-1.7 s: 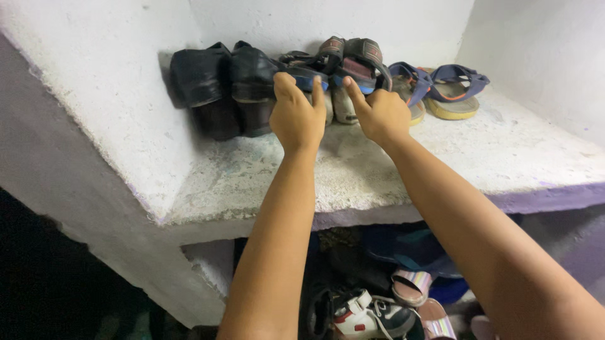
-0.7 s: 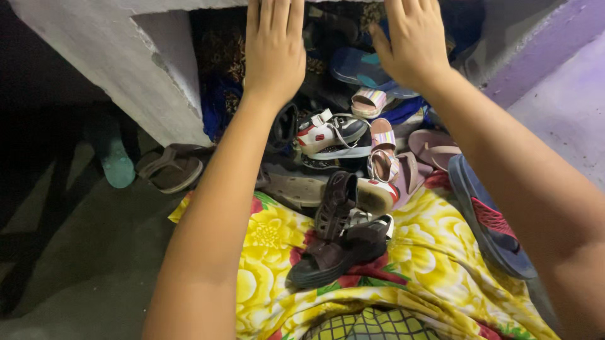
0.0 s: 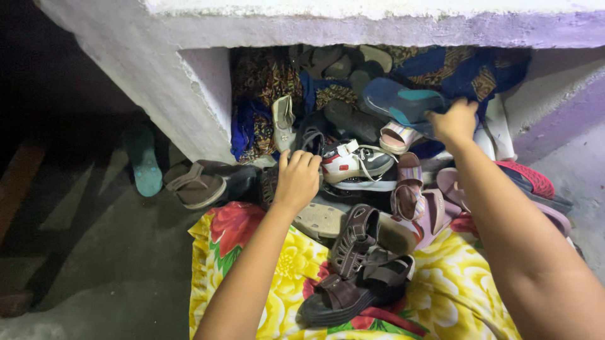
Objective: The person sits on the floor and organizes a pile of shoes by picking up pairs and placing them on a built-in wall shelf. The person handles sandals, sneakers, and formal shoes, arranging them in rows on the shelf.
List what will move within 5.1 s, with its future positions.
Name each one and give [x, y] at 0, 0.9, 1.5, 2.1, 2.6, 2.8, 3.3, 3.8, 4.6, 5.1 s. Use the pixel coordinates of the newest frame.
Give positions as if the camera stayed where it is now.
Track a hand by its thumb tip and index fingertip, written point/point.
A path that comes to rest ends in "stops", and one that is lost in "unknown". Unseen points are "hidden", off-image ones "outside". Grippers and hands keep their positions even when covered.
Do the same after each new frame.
blue flip-flop with teal strap: [406, 104] [233, 168] [205, 166] [241, 137] outside outside outside outside outside outside
blue flip-flop with teal strap: [143, 161] [143, 161] [140, 151] [113, 164] outside outside outside outside outside outside
left hand: [316, 170]/[317, 160] [171, 179]/[161, 174] [156, 189]/[137, 188] [162, 218]/[141, 211] outside outside outside outside outside outside
right hand: [428, 116]/[458, 105] [234, 145]/[239, 138] [216, 154]/[220, 146] [249, 122]/[246, 111] outside outside outside outside outside outside

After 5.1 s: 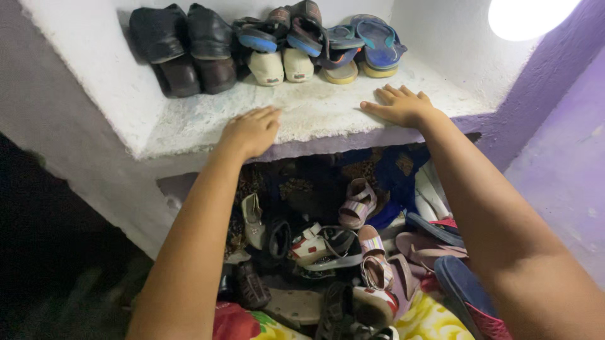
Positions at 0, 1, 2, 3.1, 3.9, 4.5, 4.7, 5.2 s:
grey slide with fluffy pom-pom: hidden hidden [323, 154] [323, 154] [323, 154] [317, 160] [308, 171] [311, 211]
left hand: [275, 120]/[279, 106] [219, 126]/[222, 113] [217, 129]/[219, 117] [214, 129]/[214, 127] [225, 149]/[207, 128] [224, 157]/[206, 136] [226, 155]/[208, 133] [231, 152]/[214, 132]
right hand: [365, 108]/[378, 91] [368, 95]/[391, 106] [383, 113]/[379, 105] [387, 114]/[381, 112] [344, 179]/[340, 155] [326, 170]/[322, 162] [327, 201]/[324, 185] [354, 242]/[341, 211]

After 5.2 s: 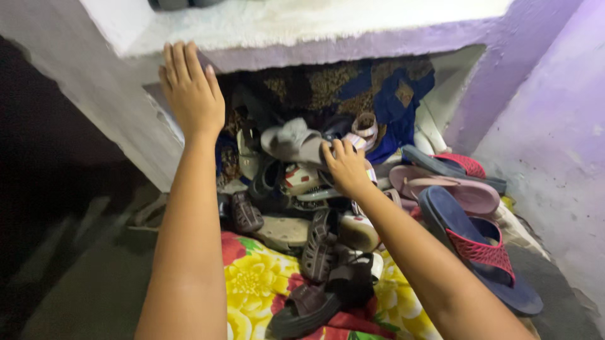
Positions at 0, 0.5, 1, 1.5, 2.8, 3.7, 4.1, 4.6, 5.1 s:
grey slide with fluffy pom-pom: [295, 144] [325, 138] [335, 137] [335, 139] [330, 153] [352, 42] outside outside outside
grey slide with fluffy pom-pom: [282, 231] [282, 231] [282, 231] [282, 231] [284, 228] [290, 55] [304, 24] outside outside
black clog with heel strap: [268, 181] [268, 181] [267, 192] [271, 197] [277, 203] stops
left hand: [208, 67]/[189, 43] [255, 136]/[230, 114] [276, 219]/[269, 200] [277, 216]/[270, 203] [282, 249]/[285, 204] [300, 89]/[271, 56] [338, 98]/[314, 45] [356, 14]/outside outside
right hand: [337, 175]/[325, 143] [355, 174]/[353, 138] [334, 169]/[356, 146] [334, 167]/[355, 147] [344, 192]/[357, 151] [348, 106]/[384, 62] [392, 41]/[386, 42] outside/[402, 7] outside

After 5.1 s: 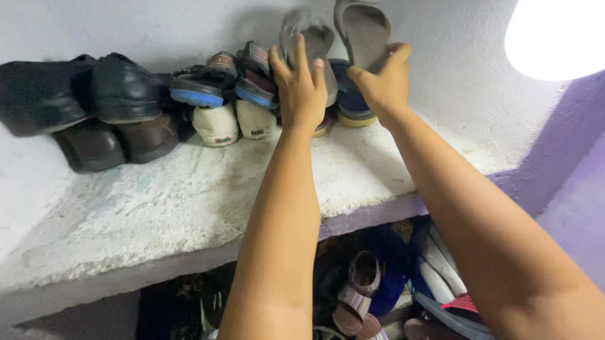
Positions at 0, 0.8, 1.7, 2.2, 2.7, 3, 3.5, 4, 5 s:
grey slide with fluffy pom-pom: [364, 38] [348, 63] [355, 65] stops
grey slide with fluffy pom-pom: [307, 52] [307, 65] [311, 81] stops
black wedge sandal with brown straps: [223, 294] [223, 294] [223, 294] [223, 294] [223, 294] [223, 294] [223, 294] [223, 294] [235, 260]
left hand: [317, 59]/[299, 38] [340, 91]/[322, 64] [207, 191]/[199, 174] [194, 186]/[185, 167] [192, 185]/[182, 170] [194, 184]/[183, 169] [195, 184]/[184, 171] [164, 178]/[160, 180] [251, 287]/[218, 281]
right hand: [352, 69]/[391, 47] [343, 96]/[360, 75] [342, 154]/[350, 135] [334, 172]/[347, 144] [334, 171]/[349, 143] [336, 169]/[349, 142] [337, 168]/[353, 143] [358, 149]/[363, 144] outside

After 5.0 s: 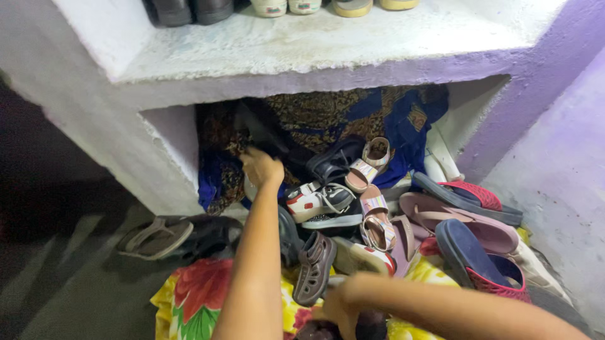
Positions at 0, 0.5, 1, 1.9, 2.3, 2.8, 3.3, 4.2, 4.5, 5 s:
black wedge sandal with brown straps: [345, 328] [332, 207] [319, 167] [279, 204] [287, 251] [280, 154] outside outside [354, 8] outside
black wedge sandal with brown straps: [265, 132] [280, 134] [282, 173] [245, 196] [263, 183] [238, 163] [214, 14] [264, 22] stops
left hand: [276, 158]/[250, 150] [283, 148]/[277, 139] [293, 174]/[304, 169] [259, 223]/[251, 206] [255, 220]/[260, 207] [240, 189]/[247, 174] [244, 55]/[259, 57] [316, 61]/outside [291, 55]/[256, 10] [286, 57]/[257, 23]
right hand: outside/[326, 323] [331, 227]/[333, 205] [306, 148]/[321, 150] [297, 236]/[304, 201] [300, 241]/[289, 207] [287, 207]/[268, 190] [288, 45]/[276, 38] outside outside/[381, 5] [337, 53]/[370, 6]

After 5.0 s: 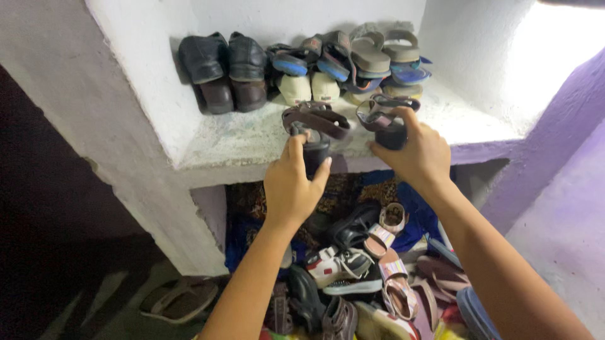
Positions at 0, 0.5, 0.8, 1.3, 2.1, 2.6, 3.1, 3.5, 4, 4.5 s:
black wedge sandal with brown straps: [388, 121] [381, 5] [331, 7] [338, 39] stops
black wedge sandal with brown straps: [314, 132] [305, 16] [281, 10] [288, 33] stops
navy flip-flop with red strap: [477, 314] [477, 314] [477, 314] [477, 314] [477, 314] [477, 314] [477, 314] [477, 314] outside outside
navy flip-flop with red strap: [442, 253] [442, 253] [442, 253] [442, 253] [442, 253] [442, 253] [442, 253] [442, 253] [467, 272] [484, 276]
left hand: [329, 159]/[307, 135] [324, 65]/[288, 33] [300, 27]/[274, 2] [297, 51]/[279, 21] [297, 57]/[279, 24] [293, 120]/[284, 86] [291, 140]/[287, 131] [305, 171]/[295, 156] [477, 308]/[441, 303] [477, 275]/[478, 273]
right hand: [368, 150]/[395, 114] [370, 32]/outside [322, 20]/outside [324, 41]/[350, 18] [326, 50]/[364, 23] [346, 101]/[368, 65] [394, 139]/[396, 126] [439, 176]/[430, 156] [522, 286]/[518, 273] [515, 276]/[540, 283]

